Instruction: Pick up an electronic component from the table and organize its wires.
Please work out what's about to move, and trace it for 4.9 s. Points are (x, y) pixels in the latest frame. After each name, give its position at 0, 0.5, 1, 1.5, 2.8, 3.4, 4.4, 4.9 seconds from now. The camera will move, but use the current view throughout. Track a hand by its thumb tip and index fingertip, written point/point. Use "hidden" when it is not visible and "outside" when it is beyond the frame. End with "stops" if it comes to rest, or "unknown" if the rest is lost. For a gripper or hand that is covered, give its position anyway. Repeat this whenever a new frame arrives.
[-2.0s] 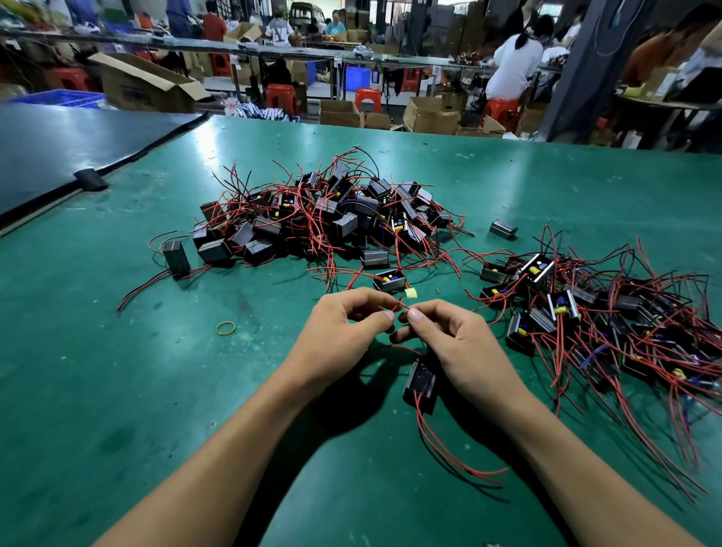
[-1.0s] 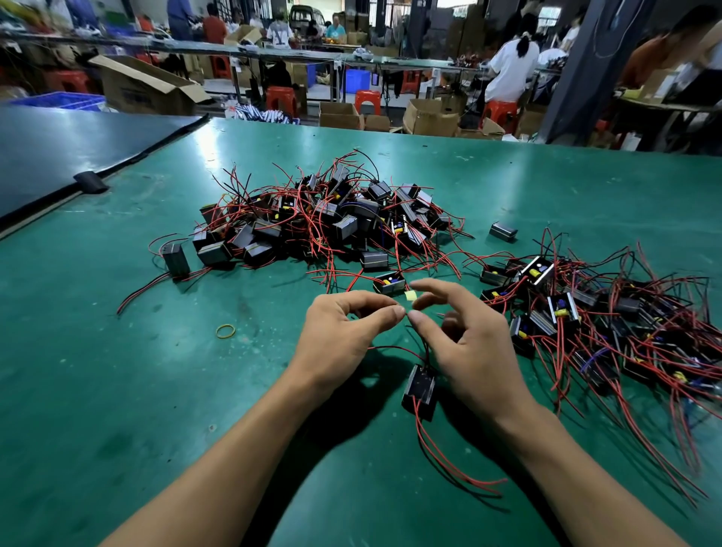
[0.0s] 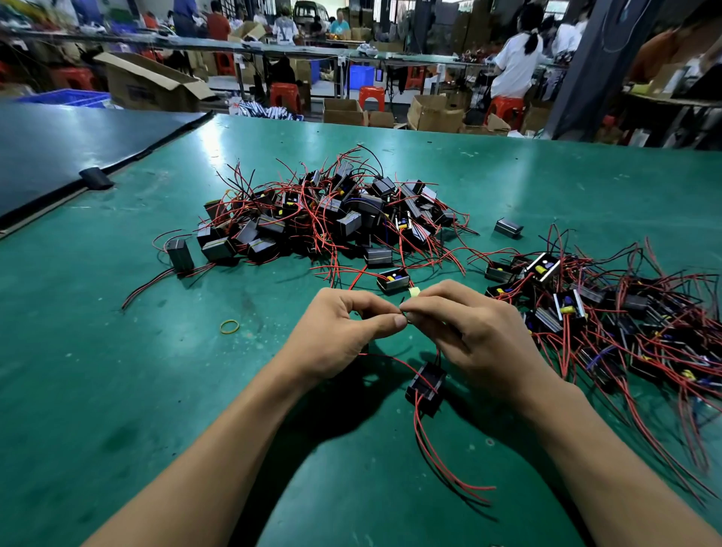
left hand: (402, 319)/(399, 320) (415, 325)/(417, 319) (407, 317)/(410, 316) (411, 319)/(413, 315) (409, 320)/(411, 319) (419, 321)/(416, 315) (417, 317)/(415, 312) (411, 316)/(411, 312)
right hand: (414, 313)/(403, 304) (413, 309)/(425, 330) (426, 317)/(420, 296) (411, 314)/(412, 312) (414, 327)/(408, 308) (419, 311)/(426, 328) (417, 311)/(420, 322) (424, 321)/(420, 310)

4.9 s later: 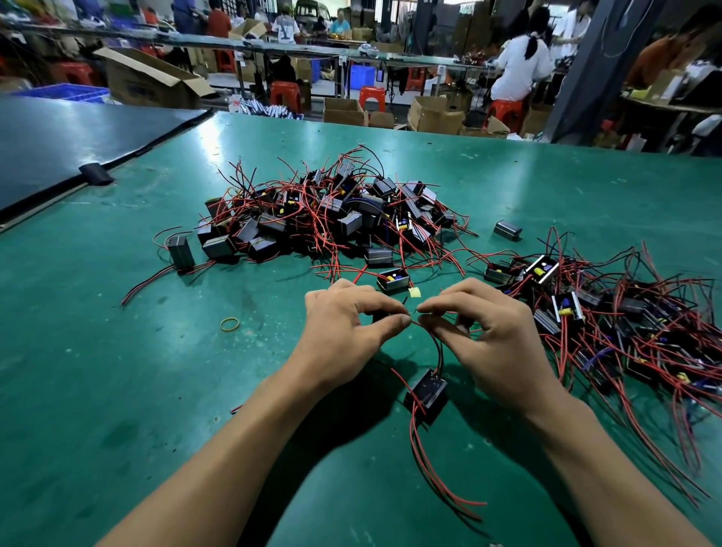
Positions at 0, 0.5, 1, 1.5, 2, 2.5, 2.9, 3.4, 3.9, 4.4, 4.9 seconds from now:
black module with yellow part and red wires: hidden hidden hidden (381, 318) (382, 320) (369, 326) (372, 336) (373, 332) (374, 340) (369, 362) (348, 375)
left hand: (411, 315)/(412, 312) (414, 319)/(415, 315) (411, 316)/(413, 314) (411, 314)/(410, 312) (415, 315)/(413, 312) (404, 326)/(375, 308) (368, 324)/(369, 310) (344, 331)/(369, 313) (346, 322)/(373, 302) (382, 333)/(391, 324) (393, 329)/(399, 323)
right hand: (424, 320)/(421, 309) (419, 320)/(418, 307) (414, 314)/(414, 320) (419, 322)/(419, 320) (417, 317)/(419, 319) (431, 301)/(439, 300) (395, 343)/(392, 336) (393, 342)/(374, 324) (489, 283)/(480, 300) (439, 322)/(443, 316) (407, 324)/(410, 313)

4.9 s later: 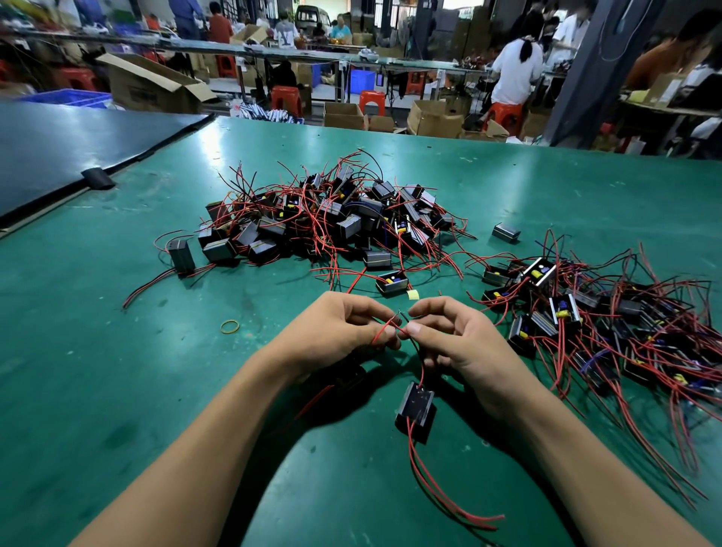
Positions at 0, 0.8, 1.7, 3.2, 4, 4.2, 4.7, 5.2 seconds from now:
black finned module with red wires: (416, 405) (416, 404) (421, 418) stops
left hand: (392, 332)/(398, 326) (400, 319)/(400, 319) (400, 327)/(403, 333) (401, 326)/(402, 335) (405, 327)/(405, 331) (401, 323)/(399, 331) stops
right hand: (405, 327)/(408, 315) (403, 326)/(403, 320) (403, 319)/(404, 321) (405, 310)/(404, 330) (404, 311)/(411, 334) (410, 320)/(397, 311) (406, 327)/(397, 314) (408, 321)/(403, 312)

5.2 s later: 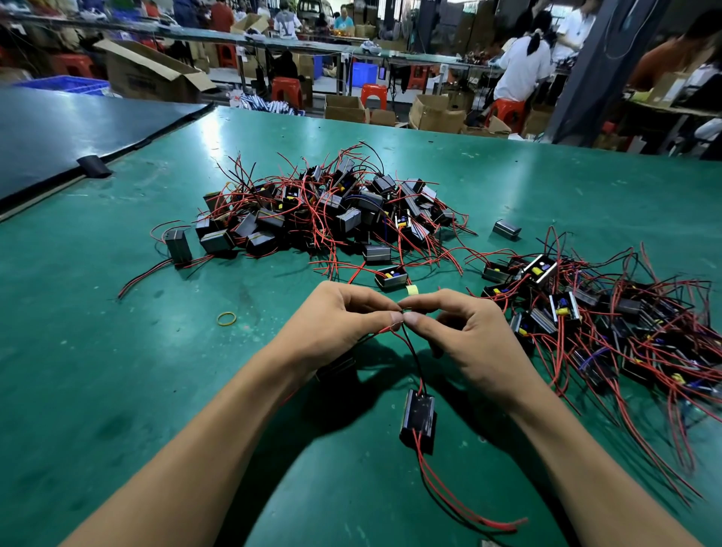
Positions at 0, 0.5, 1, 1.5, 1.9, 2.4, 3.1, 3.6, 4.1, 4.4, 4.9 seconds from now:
left hand: (398, 319)/(401, 320) (396, 319)/(399, 323) (400, 321)/(405, 327) (388, 315)/(392, 326) (391, 319)/(395, 329) (398, 326)/(402, 331) (395, 323)/(398, 330) (391, 316)/(394, 326) (385, 308)/(387, 322) (390, 314)/(392, 326) (393, 319)/(396, 329)
right hand: (407, 316)/(402, 307) (408, 313)/(404, 316) (407, 313)/(409, 335) (403, 326)/(400, 323) (400, 322)/(403, 310) (405, 314)/(407, 331) (403, 320)/(407, 325) (407, 321)/(401, 319) (402, 325)/(393, 314) (405, 317)/(406, 307) (401, 318)/(402, 314)

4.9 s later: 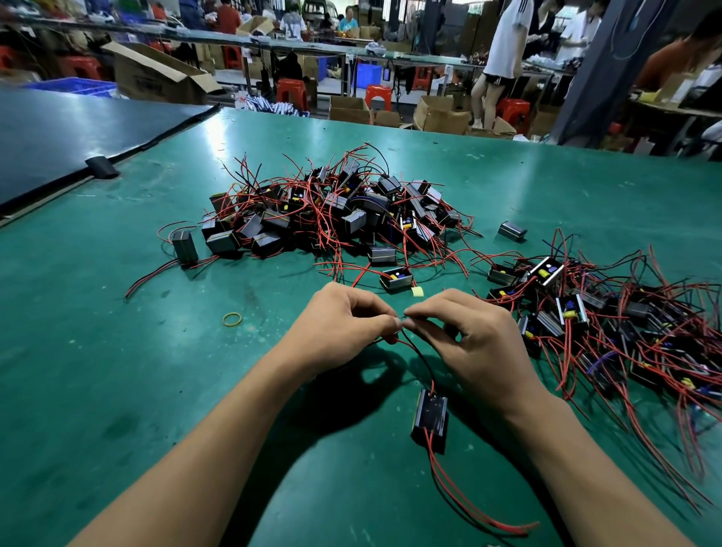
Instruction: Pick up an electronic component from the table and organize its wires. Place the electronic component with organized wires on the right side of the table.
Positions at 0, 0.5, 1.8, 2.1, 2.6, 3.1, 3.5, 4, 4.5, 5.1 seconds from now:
black finned module with red wires: (430, 415) (432, 418) (431, 365) (420, 362) hidden hidden hidden hidden hidden hidden
black module with yellow part and red wires: hidden hidden (393, 326) (423, 327) (466, 329) (490, 324) hidden hidden hidden hidden
black module with yellow and blue parts: (396, 280) (396, 280) (396, 280) (396, 280) (396, 280) (396, 280) (396, 280) (382, 255) (360, 322) (354, 334)
left hand: (399, 320)/(402, 330) (402, 322)/(406, 327) (382, 304)/(385, 311) (390, 324)/(406, 330) (386, 326)/(396, 326) (383, 326)/(394, 326) (376, 318)/(387, 321) (350, 297)/(360, 289) (364, 288)/(369, 308) (367, 311)/(379, 300)
right hand: (407, 319)/(408, 315) (409, 313)/(410, 329) (476, 276)/(471, 275) (402, 329)/(402, 329) (437, 318)/(446, 311) (482, 320)/(474, 318) (438, 304)/(441, 305) (368, 256)/(374, 240) (352, 334)/(358, 301) (371, 269)/(371, 243)

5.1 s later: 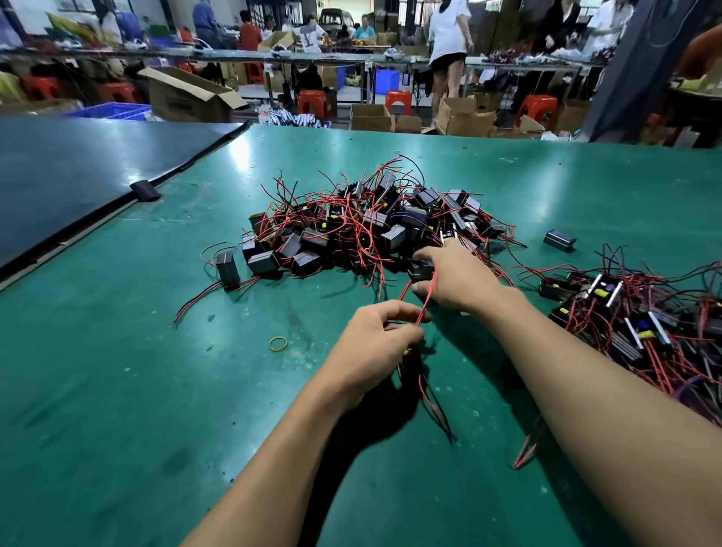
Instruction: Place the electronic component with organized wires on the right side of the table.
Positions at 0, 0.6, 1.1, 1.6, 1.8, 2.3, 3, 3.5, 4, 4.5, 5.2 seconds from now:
black module with yellow and blue parts: (408, 361) (416, 363) (414, 367) (394, 372) (389, 370) (403, 383) (407, 343) (398, 362) (387, 384) (389, 389) (391, 391)
gray-sided module with red and black wires: (422, 271) (474, 231) (484, 335) (487, 358) (490, 359) (495, 353) (509, 354) (507, 351) (500, 366) hidden hidden
left hand: (419, 335)/(433, 323) (411, 356)/(436, 321) (410, 354)/(413, 326) (382, 357)/(410, 335) (389, 350)/(409, 330) (406, 360)/(373, 343) (441, 342)/(437, 351) (422, 328)/(421, 326) (419, 334)/(429, 332) (428, 339)/(435, 327) (433, 342)/(437, 341)
right hand: (415, 286)/(413, 259) (484, 220)/(471, 226) (484, 325)/(475, 332) (479, 344)/(495, 338) (493, 353)/(486, 349) (495, 367)/(477, 371) (472, 362)/(471, 360) (475, 343)/(460, 331) (482, 313)/(484, 329) (456, 340)/(461, 347) (450, 340)/(461, 350)

